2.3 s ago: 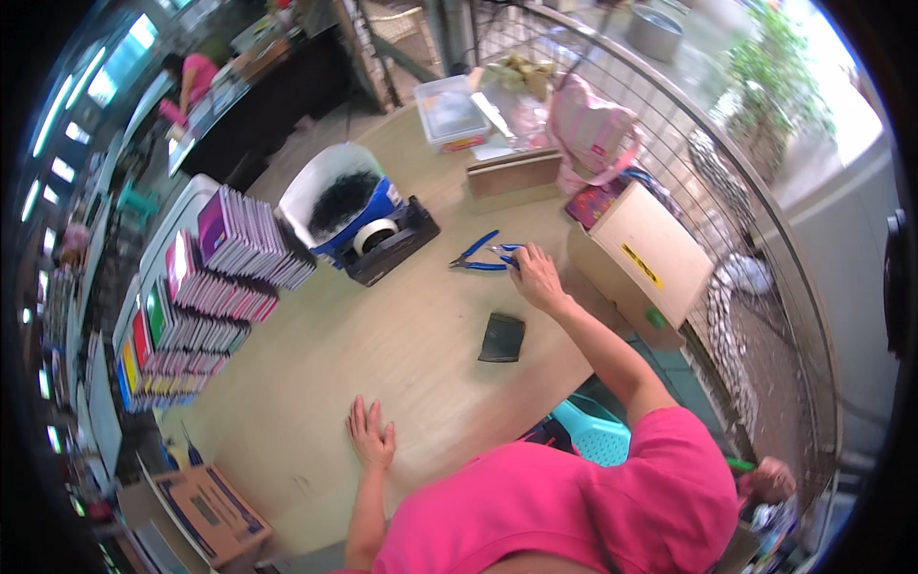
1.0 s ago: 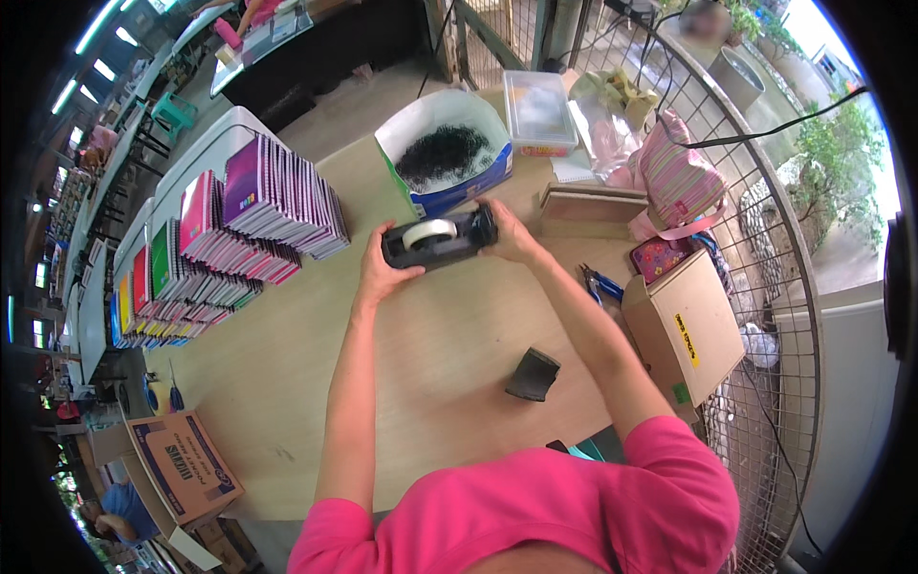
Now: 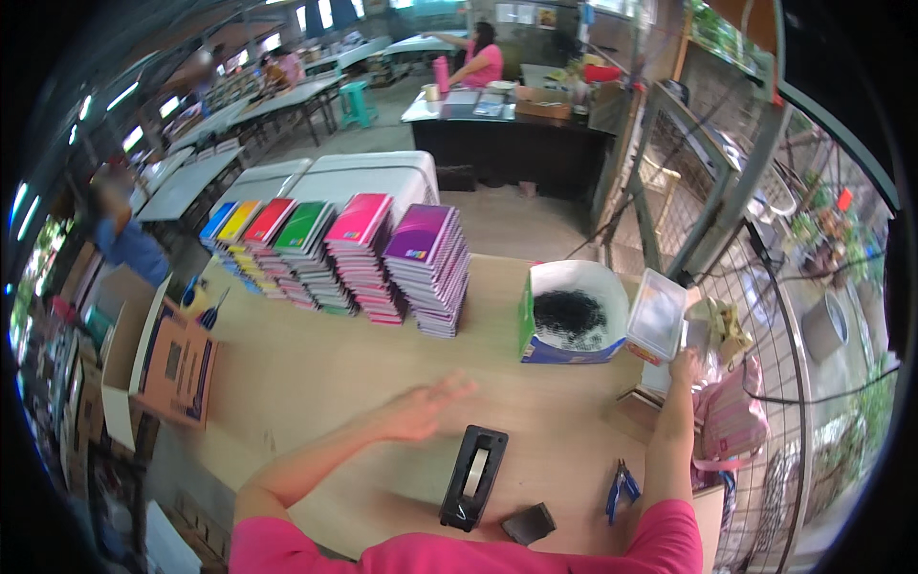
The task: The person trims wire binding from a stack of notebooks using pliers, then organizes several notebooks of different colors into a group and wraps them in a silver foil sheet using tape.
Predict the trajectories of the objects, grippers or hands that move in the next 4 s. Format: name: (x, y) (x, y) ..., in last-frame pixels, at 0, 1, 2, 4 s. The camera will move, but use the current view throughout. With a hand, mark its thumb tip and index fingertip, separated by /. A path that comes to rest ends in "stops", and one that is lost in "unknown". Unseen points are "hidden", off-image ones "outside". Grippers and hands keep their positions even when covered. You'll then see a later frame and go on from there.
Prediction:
open printed cardboard box: (161, 362) (161, 362) (108, 358) (191, 381)
shiny silver wrapping sheets: (697, 344) (661, 250) (227, 280) (303, 481)
left hand: (420, 424)/(455, 388) outside (66, 365)/(64, 365) unknown
right hand: (658, 354)/(674, 349) (566, 358)/(589, 332) (225, 324)/(240, 325) (450, 515)/(497, 502)

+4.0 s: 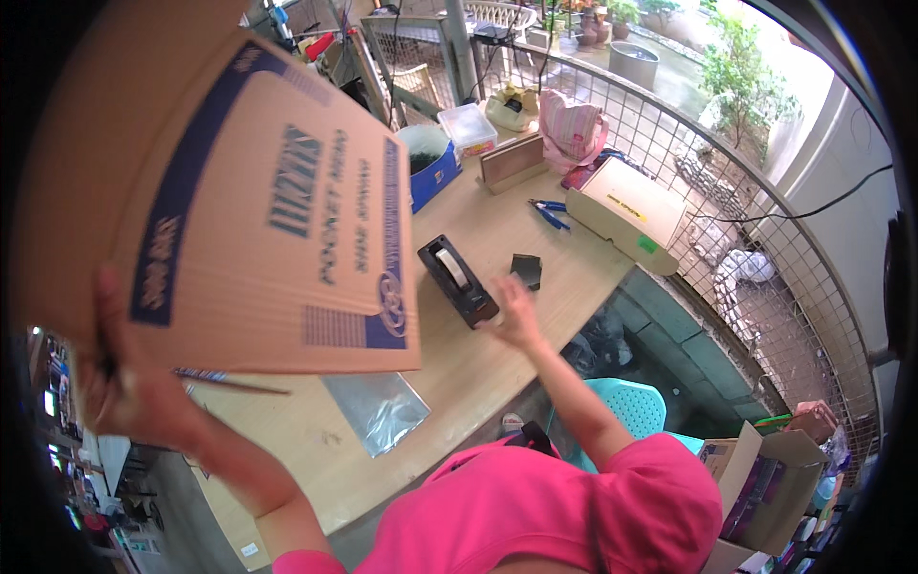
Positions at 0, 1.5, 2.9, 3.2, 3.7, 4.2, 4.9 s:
black tape dispenser: (458, 280) (458, 280) (458, 280) (416, 322) (399, 326) stops
open printed cardboard box: (251, 215) (569, 267) (527, 201) stops
shiny silver wrapping sheets: (376, 406) (376, 406) (376, 406) (371, 388) (373, 381) (365, 382) (386, 392)
small black block: (526, 271) hidden (426, 285) (407, 278) stops
left hand: (105, 273)/(91, 275) (625, 376)/(658, 299) (380, 382)/(355, 368) (384, 430)/(350, 405) (384, 400)/(363, 392) (355, 383)/(376, 370) (366, 423)/(360, 421)
right hand: (489, 318)/(500, 269) (648, 345)/(647, 330) (448, 319)/(448, 300) (448, 355)/(462, 320) (411, 395)/(420, 366) (386, 389)/(385, 367) (376, 332)/(370, 321)

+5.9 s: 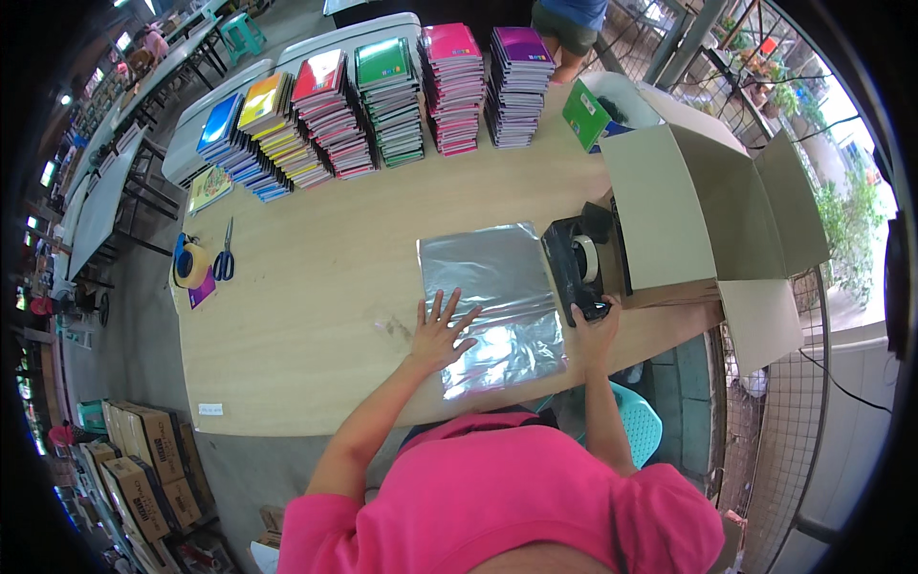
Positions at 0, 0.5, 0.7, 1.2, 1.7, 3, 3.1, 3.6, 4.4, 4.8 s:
bundle of colored spiral notebooks: hidden hidden hidden (228, 114) (194, 130) (277, 158) (268, 156) (302, 152) (302, 160) (341, 160)
right hand: (574, 306)/(603, 294) (577, 304)/(607, 292) (516, 297)/(525, 283) (231, 105)/(241, 96) (202, 103)/(226, 92) (317, 61)/(335, 56) (308, 61)/(328, 59) (397, 63)/(415, 55) (349, 86)/(373, 75) (458, 49)/(459, 36)

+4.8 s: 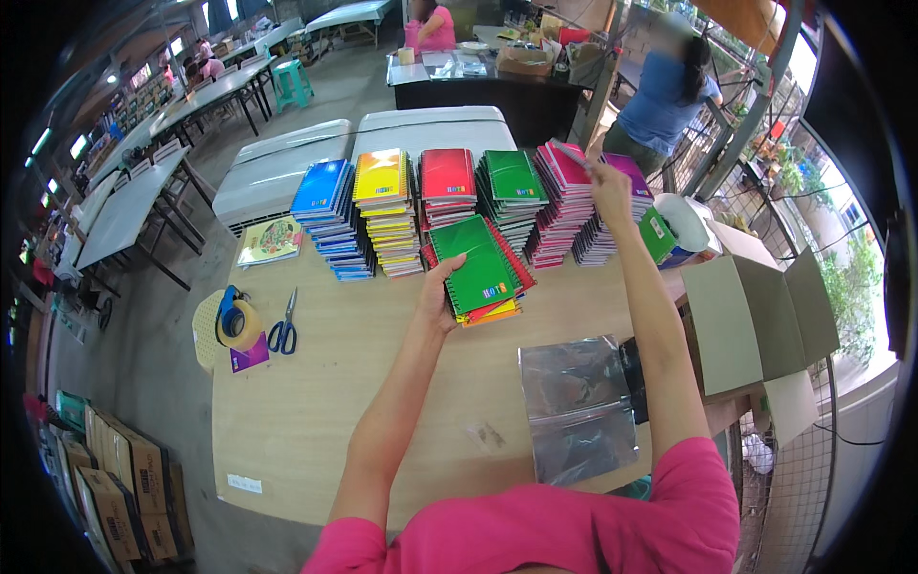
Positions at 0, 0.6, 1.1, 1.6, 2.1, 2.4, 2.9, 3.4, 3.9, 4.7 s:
shiny silver wrapping sheets: (578, 409) (578, 409) (578, 409) (578, 409) (578, 409) (549, 411) stops
bundle of colored spiral notebooks: (476, 268) (515, 314) (516, 344) (557, 449) (627, 489) (624, 425) (563, 404) (564, 405) (567, 406) (557, 410)
left hand: (459, 254)/(473, 250) (492, 297)/(506, 296) (494, 320)/(509, 319) (533, 440)/(541, 422) (579, 484)/(613, 449) (534, 452)/(522, 396) (561, 417)/(529, 379) (559, 424)/(539, 390) (520, 444)/(491, 398) (533, 460)/(511, 426)
right hand: (584, 175)/(584, 161) (597, 191)/(599, 172) (615, 294)/(615, 263) (542, 503)/(554, 463) (626, 479)/(609, 468) (615, 439)/(620, 406) (554, 440)/(575, 367) (554, 428)/(566, 377) (546, 409)/(546, 381) (548, 396)/(558, 374)

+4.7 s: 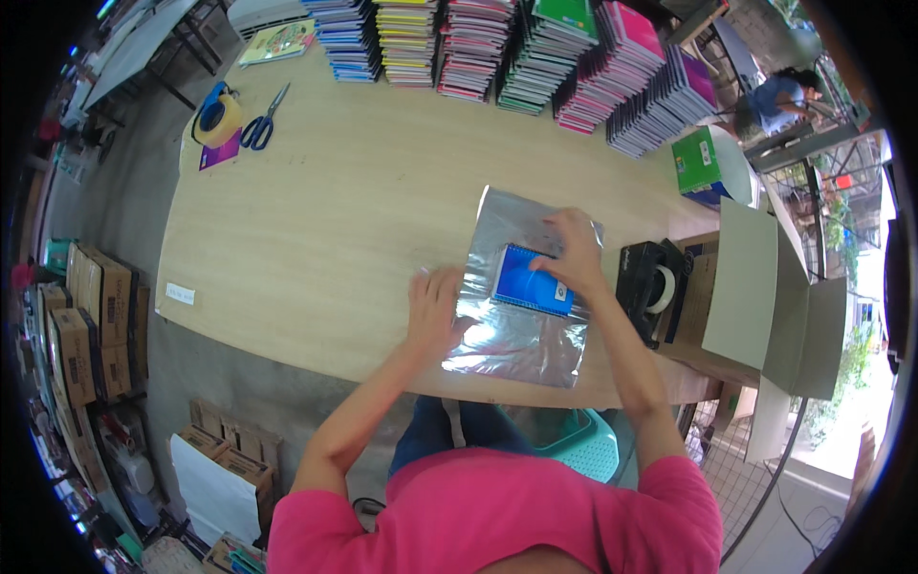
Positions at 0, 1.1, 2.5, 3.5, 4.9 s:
left hand: (486, 335)/(475, 284) (534, 333)/(555, 304) (526, 352)/(546, 314) (537, 334)/(549, 299) (535, 320)/(530, 288)
right hand: (530, 265)/(549, 245) (576, 278)/(577, 271) (545, 225)/(547, 219) (554, 219)/(555, 214) (533, 294)/(531, 287)

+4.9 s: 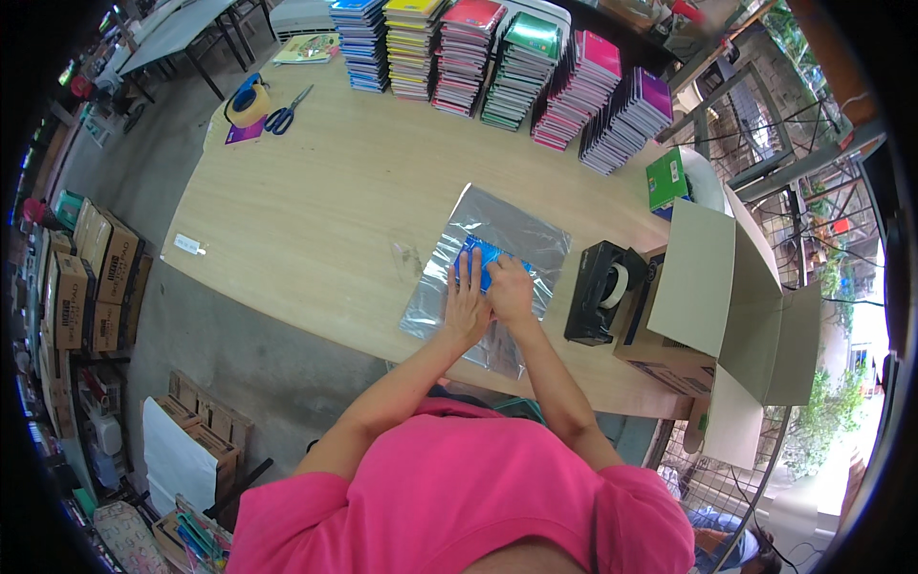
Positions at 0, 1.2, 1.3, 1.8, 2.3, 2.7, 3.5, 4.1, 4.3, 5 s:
bundle of colored spiral notebooks: (492, 270) (488, 272) (485, 271) (493, 273) (495, 274) (500, 273) (486, 277) (494, 297) (493, 300) (488, 288)
left hand: (494, 307)/(491, 276) (464, 286)/(477, 272) (462, 286)/(474, 271) (465, 286)/(477, 272) (465, 288)/(477, 274) (472, 291)/(484, 274) (485, 305)/(472, 283) (465, 327)/(444, 271) (450, 323)/(456, 293) (438, 307)/(496, 305)
right hand: (490, 279)/(490, 273) (565, 318)/(568, 308) (575, 319)/(579, 310) (599, 340)/(592, 343) (564, 358)/(558, 358) (492, 274)/(509, 283) (476, 273)/(497, 236) (491, 320)/(536, 277) (520, 329)/(522, 303) (498, 295)/(505, 273)

